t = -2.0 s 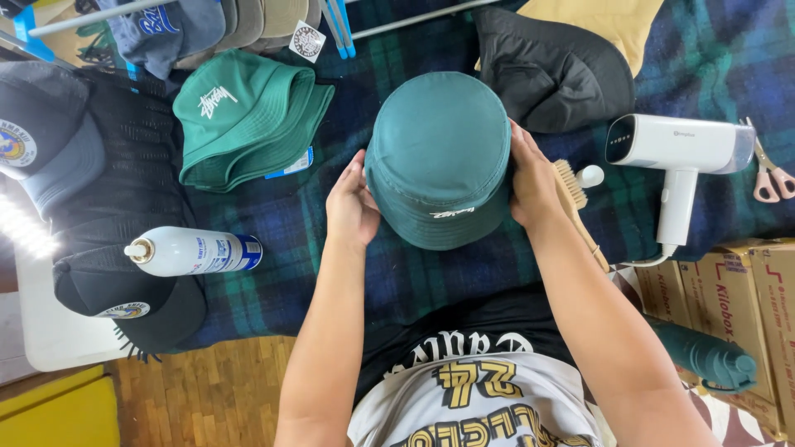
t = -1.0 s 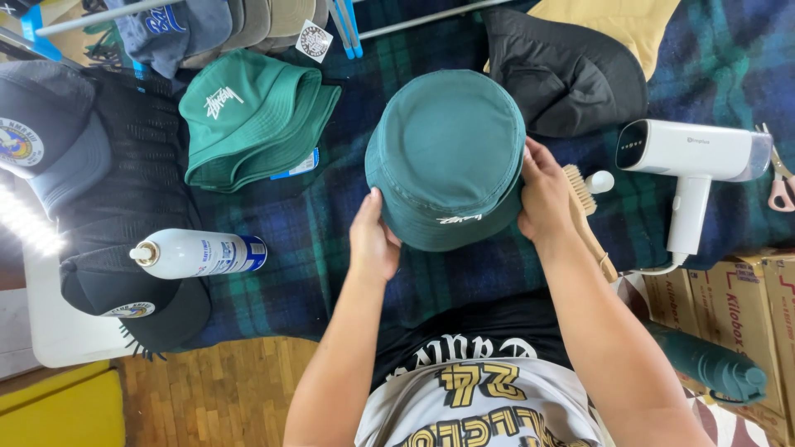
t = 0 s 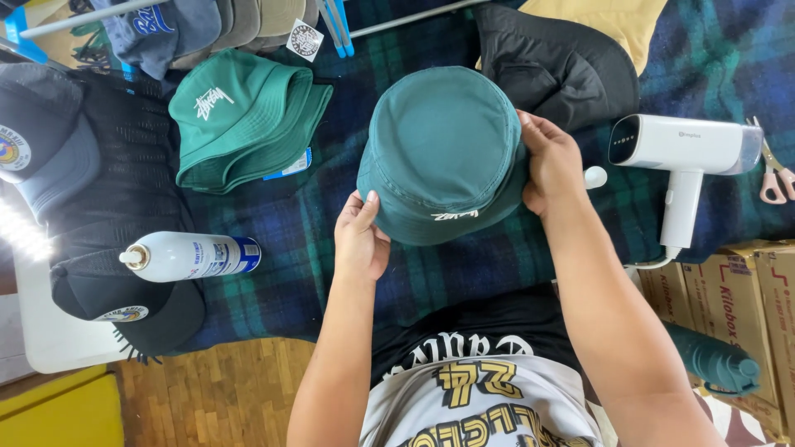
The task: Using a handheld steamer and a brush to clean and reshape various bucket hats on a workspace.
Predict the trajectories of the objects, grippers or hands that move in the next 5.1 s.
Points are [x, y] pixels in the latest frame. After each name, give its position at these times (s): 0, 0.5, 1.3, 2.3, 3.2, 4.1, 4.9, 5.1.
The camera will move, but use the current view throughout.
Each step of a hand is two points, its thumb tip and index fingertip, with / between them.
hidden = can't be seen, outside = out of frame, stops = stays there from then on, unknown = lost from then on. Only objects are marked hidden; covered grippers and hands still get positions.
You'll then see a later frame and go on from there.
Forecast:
teal bucket hat with white logo: [443, 155] [438, 150] [440, 155] [380, 329] [331, 233] [342, 240] [364, 255] [362, 264]
left hand: [375, 193]/[376, 193] [355, 169]/[358, 167] [338, 183]/[355, 174] [336, 242]/[346, 233] [328, 303]/[334, 293] [369, 311]/[379, 302] [319, 258]/[312, 215] [314, 257]/[316, 252]
right hand: [522, 115]/[514, 110] [511, 127]/[506, 116] [554, 111]/[547, 98] [487, 307]/[432, 237] [376, 249]/[378, 215] [378, 268]/[388, 228] [414, 272]/[403, 240] [409, 269]/[400, 240]

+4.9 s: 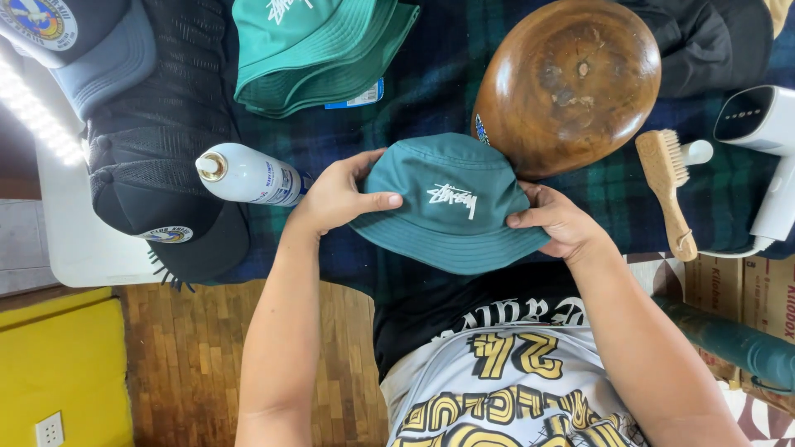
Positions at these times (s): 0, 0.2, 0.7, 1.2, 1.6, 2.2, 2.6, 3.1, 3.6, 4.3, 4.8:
teal bucket hat with white logo: [447, 202] [441, 213] [440, 233] [443, 248] [467, 267] [444, 230] [440, 225] [436, 219] [440, 213] [458, 222] [446, 225]
left hand: [409, 199]/[393, 152] [395, 198]/[393, 193] [397, 197]/[393, 197] [371, 226]/[400, 205] [385, 255]/[424, 224] [355, 252]/[395, 221] [373, 244]/[405, 214] [381, 258]/[404, 205] [380, 249]/[395, 200] [370, 216]/[403, 195] [373, 214]/[398, 197]
right hand: [498, 227]/[486, 193] [492, 224]/[480, 192] [478, 229]/[479, 209] [505, 209]/[498, 206] [510, 218]/[489, 204] [501, 231]/[480, 192] [496, 198]/[483, 194] [488, 222]/[480, 207] [494, 247]/[487, 208] [513, 237]/[500, 204] [501, 224]/[494, 210]

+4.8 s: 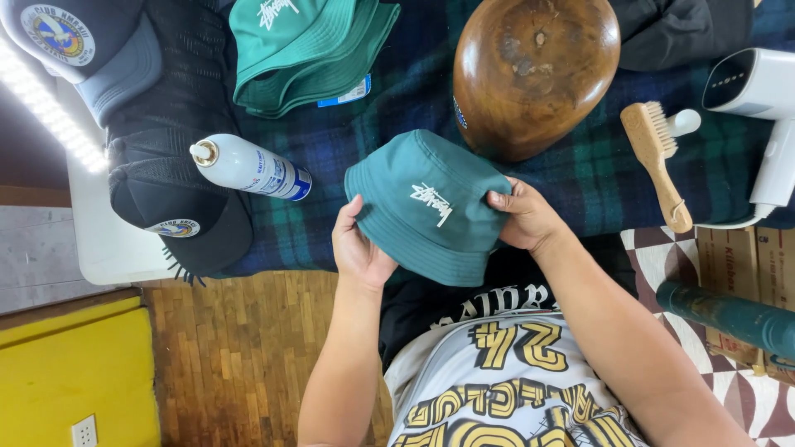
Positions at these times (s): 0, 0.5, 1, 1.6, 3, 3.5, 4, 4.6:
teal bucket hat with white logo: [431, 205] [439, 202] [311, 37] outside outside stops
black bucket hat with white logo: [683, 32] [683, 32] [683, 32] [683, 32] [683, 32] [683, 32] [683, 32] outside
left hand: [359, 196]/[384, 180] [403, 226]/[413, 202] [326, 101]/[308, 54] [323, 11]/[275, 28] [333, 16]/outside [336, 72]/[310, 24] [448, 148]/[429, 112] [450, 147]/[429, 116]
right hand: [484, 200]/[477, 188] [519, 157]/[479, 167] [509, 158]/[463, 166] [501, 156]/[458, 167] [494, 160]/[454, 168] [492, 161]/[454, 168] [559, 212]/[535, 201] outside

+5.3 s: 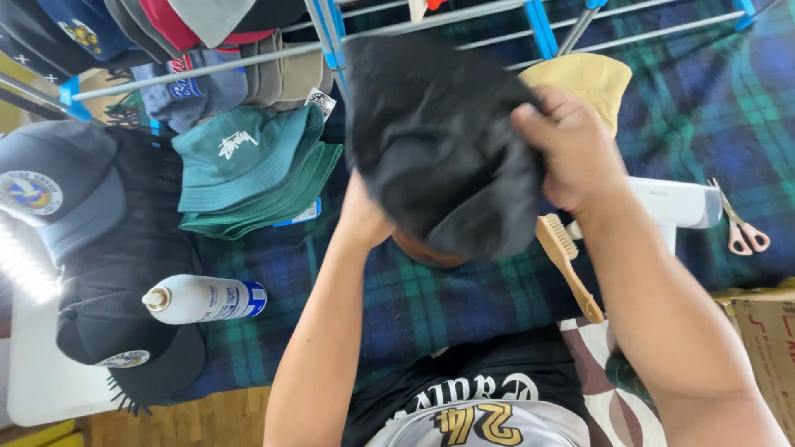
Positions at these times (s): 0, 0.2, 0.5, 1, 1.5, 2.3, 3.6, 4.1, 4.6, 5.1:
black bucket hat with white logo: [445, 149] [426, 148] [405, 184] [432, 180] [456, 201] [445, 208] [445, 206] [444, 207] [446, 219] [445, 210]
left hand: [403, 163]/[405, 132] [447, 138]/[436, 94] [449, 167]/[420, 103] [395, 171]/[380, 165] [317, 202]/[365, 202] [367, 183]/[378, 193] [419, 257]/[411, 244] [395, 139]/[393, 158] [409, 173]/[408, 176] [377, 185]/[387, 199]
right hand: [515, 112]/[509, 103] [472, 146]/[491, 112] [452, 180]/[473, 180] [503, 172]/[507, 181] [470, 148]/[479, 146] [491, 124]/[486, 147] [520, 209]/[512, 212] [466, 126]/[475, 142] [454, 155]/[468, 170] [499, 157]/[493, 181]

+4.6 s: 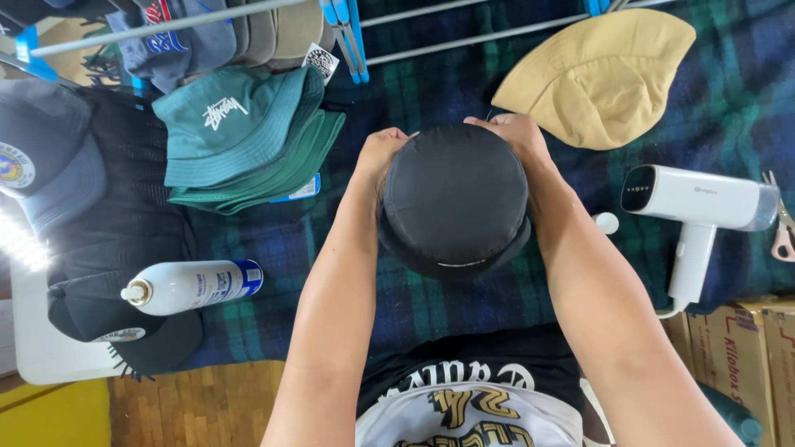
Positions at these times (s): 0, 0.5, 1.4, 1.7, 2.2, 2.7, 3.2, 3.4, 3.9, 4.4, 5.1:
black bucket hat with white logo: [455, 200] [454, 193] [463, 212] [463, 211] [454, 203] [453, 187] [445, 191] [440, 193] [443, 198] [449, 197] [456, 191]
wooden hat brush: [579, 237] [579, 237] [579, 237] [579, 237] [579, 237] [586, 238] [558, 162] [523, 152] [525, 135] [498, 111] [517, 105]
left hand: [418, 145]/[416, 147] [380, 160]/[390, 175] [410, 217]/[384, 155] [448, 186]/[434, 144] [439, 259]/[369, 177] [393, 238]/[374, 214] [392, 237]/[378, 208] [398, 233]/[380, 201] [405, 236]/[371, 202] [415, 236]/[371, 199] [407, 234]/[377, 202]
right hand: [469, 126]/[484, 144] [521, 134]/[512, 160] [551, 147]/[543, 138] [486, 175]/[488, 125] [530, 220]/[529, 172] [580, 263]/[599, 230] [569, 179]/[575, 146] [538, 161]/[534, 136] [552, 154]/[539, 119] [530, 122]/[509, 97] [542, 118]/[524, 102]

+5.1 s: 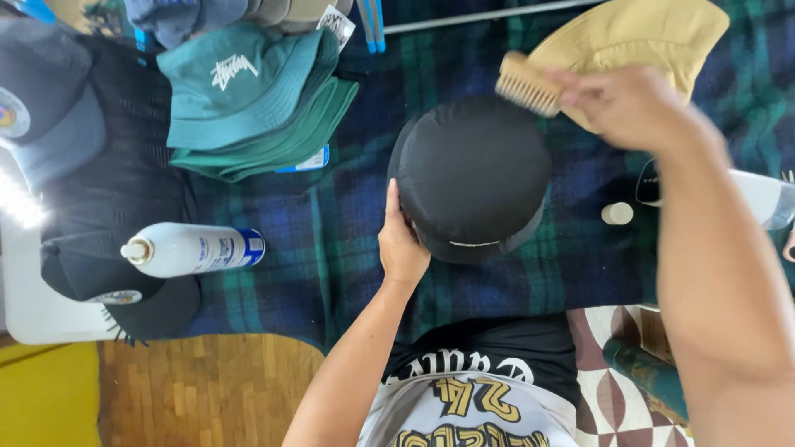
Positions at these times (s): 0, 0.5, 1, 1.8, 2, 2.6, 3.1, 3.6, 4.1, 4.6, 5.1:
black bucket hat with white logo: [471, 176] [479, 175] [476, 175] [471, 176] [467, 174] [467, 173] [467, 158] [467, 170] [466, 171] [469, 169] [470, 146]
wooden hat brush: [543, 89] [445, 96] [572, 140] [563, 261] [550, 231] [579, 233] [450, 293] [525, 293] [370, 267] [470, 297] [289, 240]
left hand: [416, 218]/[388, 183] [419, 216]/[395, 182] [419, 227]/[392, 183] [427, 219]/[386, 184] [429, 220]/[387, 185] [419, 216]/[370, 185] [393, 227]/[398, 234] [398, 232]/[403, 238] [402, 239]/[404, 225] [412, 239]/[406, 236] [408, 240]/[402, 240]
right hand: [570, 103]/[551, 86] [485, 88]/[467, 87] [595, 153]/[609, 117] [546, 265]/[583, 240] [539, 234]/[553, 202] [567, 247]/[591, 212] [464, 276]/[459, 267] [548, 284]/[543, 279] [400, 257]/[382, 234] [515, 311]/[490, 292] [412, 217]/[380, 183]

